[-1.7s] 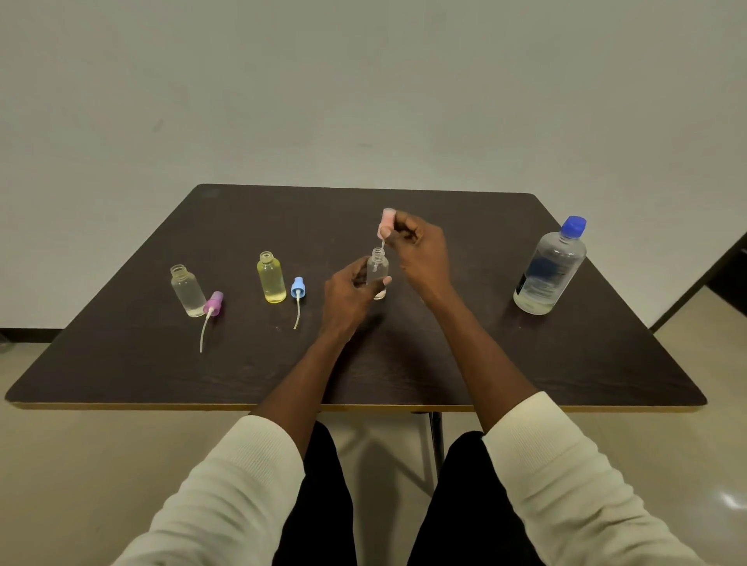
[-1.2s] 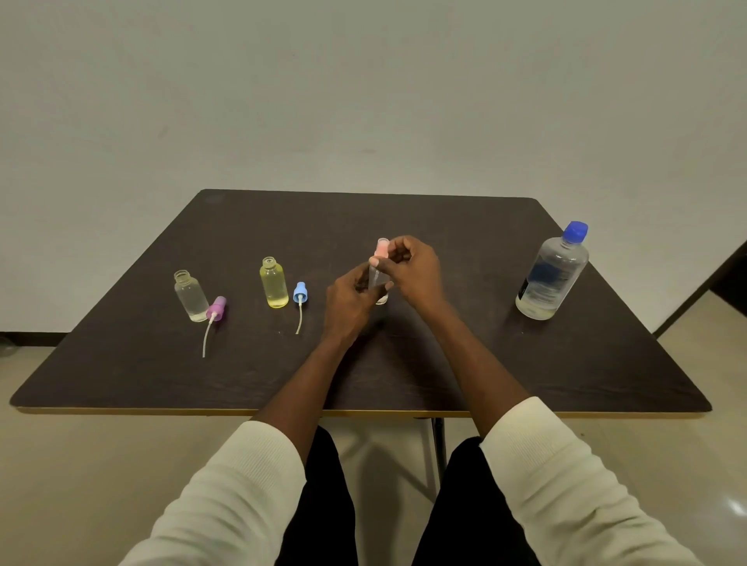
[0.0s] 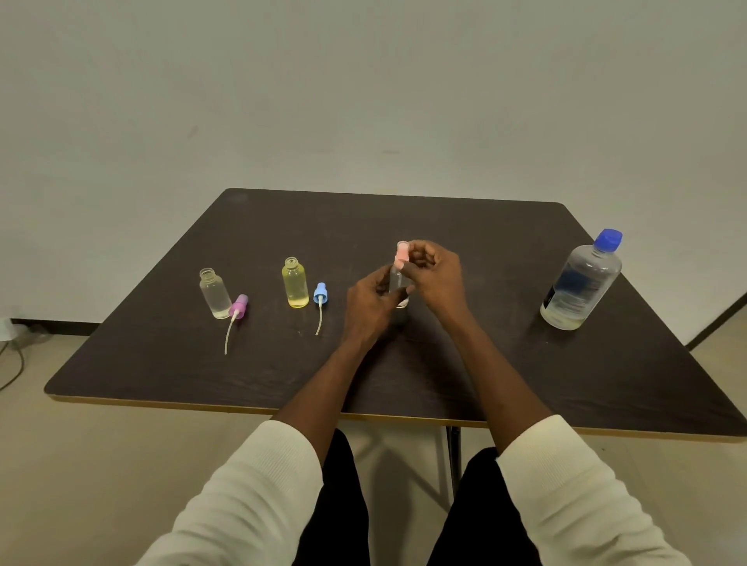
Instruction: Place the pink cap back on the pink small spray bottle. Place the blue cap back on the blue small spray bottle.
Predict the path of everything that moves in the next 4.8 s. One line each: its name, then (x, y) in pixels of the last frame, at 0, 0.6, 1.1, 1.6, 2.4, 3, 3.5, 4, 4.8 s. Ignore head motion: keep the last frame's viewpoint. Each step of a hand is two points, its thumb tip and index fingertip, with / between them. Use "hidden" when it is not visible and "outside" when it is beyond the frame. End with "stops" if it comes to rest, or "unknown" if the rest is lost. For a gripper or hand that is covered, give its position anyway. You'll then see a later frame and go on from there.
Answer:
pink spray cap: (402, 253) (403, 254) (404, 254) (403, 258) (450, 254) stops
small clear bottle: (398, 285) (400, 285) (399, 285) (400, 288) (445, 282) stops
blue spray cap: (320, 294) (320, 294) (320, 294) (320, 294) (320, 294) (318, 297) (331, 226) (292, 212) (290, 240)
left hand: (413, 283)/(406, 270) (411, 283)/(403, 281) (412, 283)/(407, 274) (406, 291)/(402, 270) (363, 292)/(368, 277) (294, 295)/(268, 273) (307, 288)/(288, 268) stops
right hand: (401, 263)/(403, 252) (389, 262)/(404, 252) (398, 262)/(401, 244) (394, 277)/(404, 255) (429, 276)/(448, 262) (313, 293)/(328, 299) (326, 234)/(332, 232) (291, 221)/(298, 204) (292, 248)/(293, 233)

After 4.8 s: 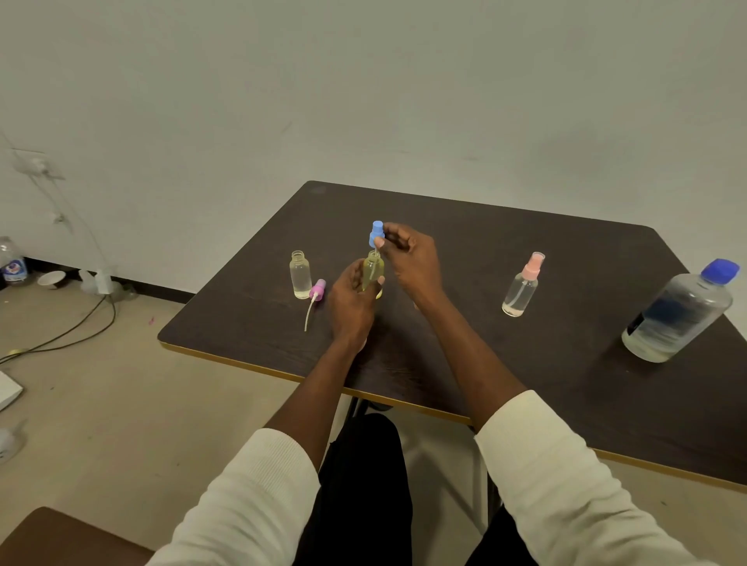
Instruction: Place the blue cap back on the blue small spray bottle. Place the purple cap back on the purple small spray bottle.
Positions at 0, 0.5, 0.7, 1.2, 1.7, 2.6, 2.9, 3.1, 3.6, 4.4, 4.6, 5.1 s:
blue spray cap: (377, 233) (374, 247) (375, 248) (377, 248) (377, 250) (379, 249) (381, 250) (380, 250) (392, 247) (434, 249) (444, 250) (444, 250)
small bottle of yellow liquid: (372, 273) (373, 274) (374, 275) (376, 275) (377, 276) (380, 276) (380, 277) (381, 277) (389, 275) (431, 276) (442, 276) (442, 276)
left hand: (382, 276)/(372, 263) (385, 275)/(377, 265) (385, 277)/(374, 266) (387, 277)/(379, 265) (387, 279)/(380, 264) (387, 276)/(386, 262) (384, 276)/(384, 263) (389, 278)/(384, 262) (392, 282)/(374, 259) (350, 272)/(347, 265) (280, 268)/(267, 265) (306, 282)/(287, 263)
right hand: (379, 241)/(381, 228) (378, 254)/(378, 242) (381, 252)/(376, 252) (380, 252)/(385, 233) (381, 255)/(380, 239) (380, 259)/(379, 246) (369, 259)/(380, 248) (381, 258)/(380, 249) (385, 256)/(389, 254) (411, 254)/(426, 239) (340, 277)/(342, 285) (313, 279)/(325, 285)

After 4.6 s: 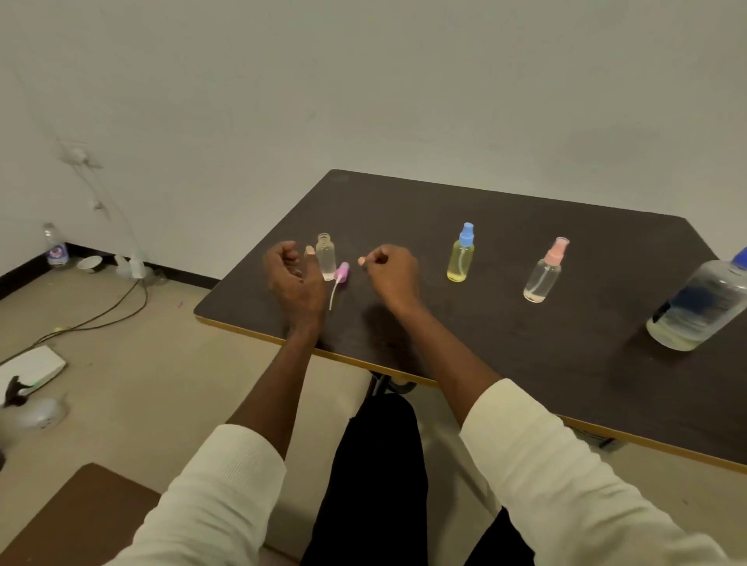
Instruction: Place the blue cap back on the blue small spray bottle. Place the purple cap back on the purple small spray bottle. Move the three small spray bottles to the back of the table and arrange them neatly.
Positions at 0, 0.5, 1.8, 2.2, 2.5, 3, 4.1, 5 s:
purple spray cap: (341, 273) (342, 265) (446, 202) (416, 247) (416, 247) (414, 248) (417, 245) (421, 234)
small clear bottle: (326, 257) (326, 257) (414, 276) (413, 277) (414, 276) (412, 277) (414, 271) (418, 261)
left hand: (309, 248)/(296, 245) (332, 264)/(313, 246) (423, 282)/(416, 265) (421, 282)/(415, 267) (423, 281)/(415, 266) (421, 279)/(416, 265) (423, 277)/(420, 266) (624, 323)/(623, 322)
right hand: (365, 259)/(366, 267) (338, 261)/(350, 268) (441, 209)/(447, 195) (413, 258)/(417, 251) (411, 250)/(417, 230) (414, 253)/(416, 237) (423, 253)/(430, 240) (673, 321)/outside

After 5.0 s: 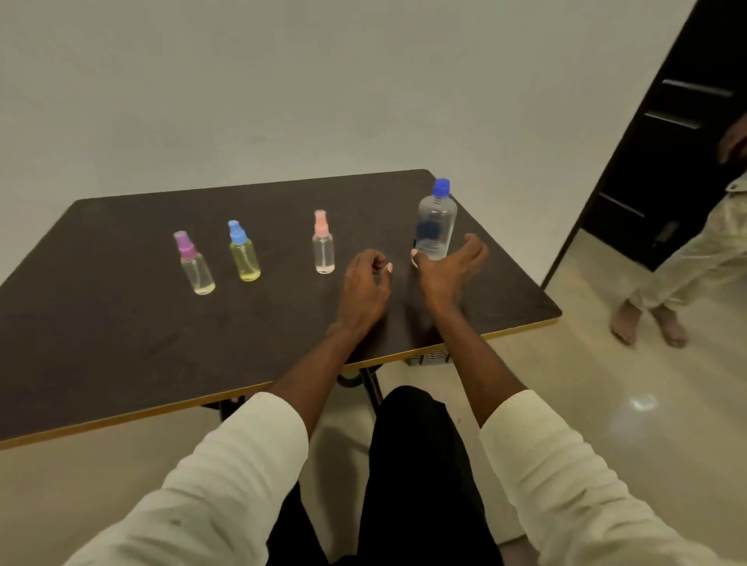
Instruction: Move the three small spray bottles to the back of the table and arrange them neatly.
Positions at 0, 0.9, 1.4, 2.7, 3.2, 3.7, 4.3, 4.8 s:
pink spray cap: (321, 223) (321, 223) (321, 223) (321, 223) (293, 231) (218, 204) (182, 156) (180, 154)
small clear bottle: (323, 253) (323, 253) (323, 253) (323, 253) (295, 263) (226, 234) (191, 180) (190, 179)
blue spray cap: (237, 232) (237, 232) (237, 232) (237, 232) (228, 260) (128, 227) (159, 162) (161, 157)
small bottle of yellow liquid: (245, 260) (245, 260) (245, 260) (245, 260) (239, 286) (143, 253) (169, 184) (170, 179)
large clear bottle with blue cap: (435, 224) (425, 166) (419, 149) stops
left hand: (385, 266)/(384, 265) (394, 215)/(395, 218) (400, 211)/(397, 218) (268, 258)/(216, 253) (250, 281)/(241, 279) (156, 249)/(145, 242) (173, 185)/(167, 182) (162, 204)/(159, 202)
right hand: (415, 251)/(463, 236) (414, 187)/(425, 179) (407, 169)/(421, 168) (306, 267)/(318, 247) (288, 274)/(294, 259) (221, 244)/(223, 231) (190, 190)/(196, 188) (201, 211)/(210, 201)

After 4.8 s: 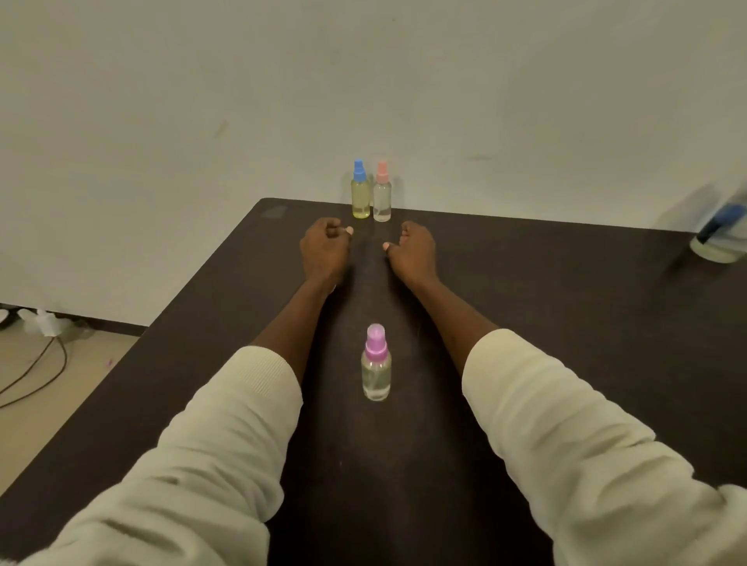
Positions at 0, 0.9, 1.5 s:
purple spray cap: (376, 342) (319, 255) (337, 169)
small clear bottle: (376, 377) (323, 290) (339, 195)
left hand: (345, 232)/(342, 228) (336, 295)/(319, 280) (345, 202)/(336, 200)
right hand: (384, 246)/(397, 233) (414, 310)/(404, 302) (403, 239)/(406, 229)

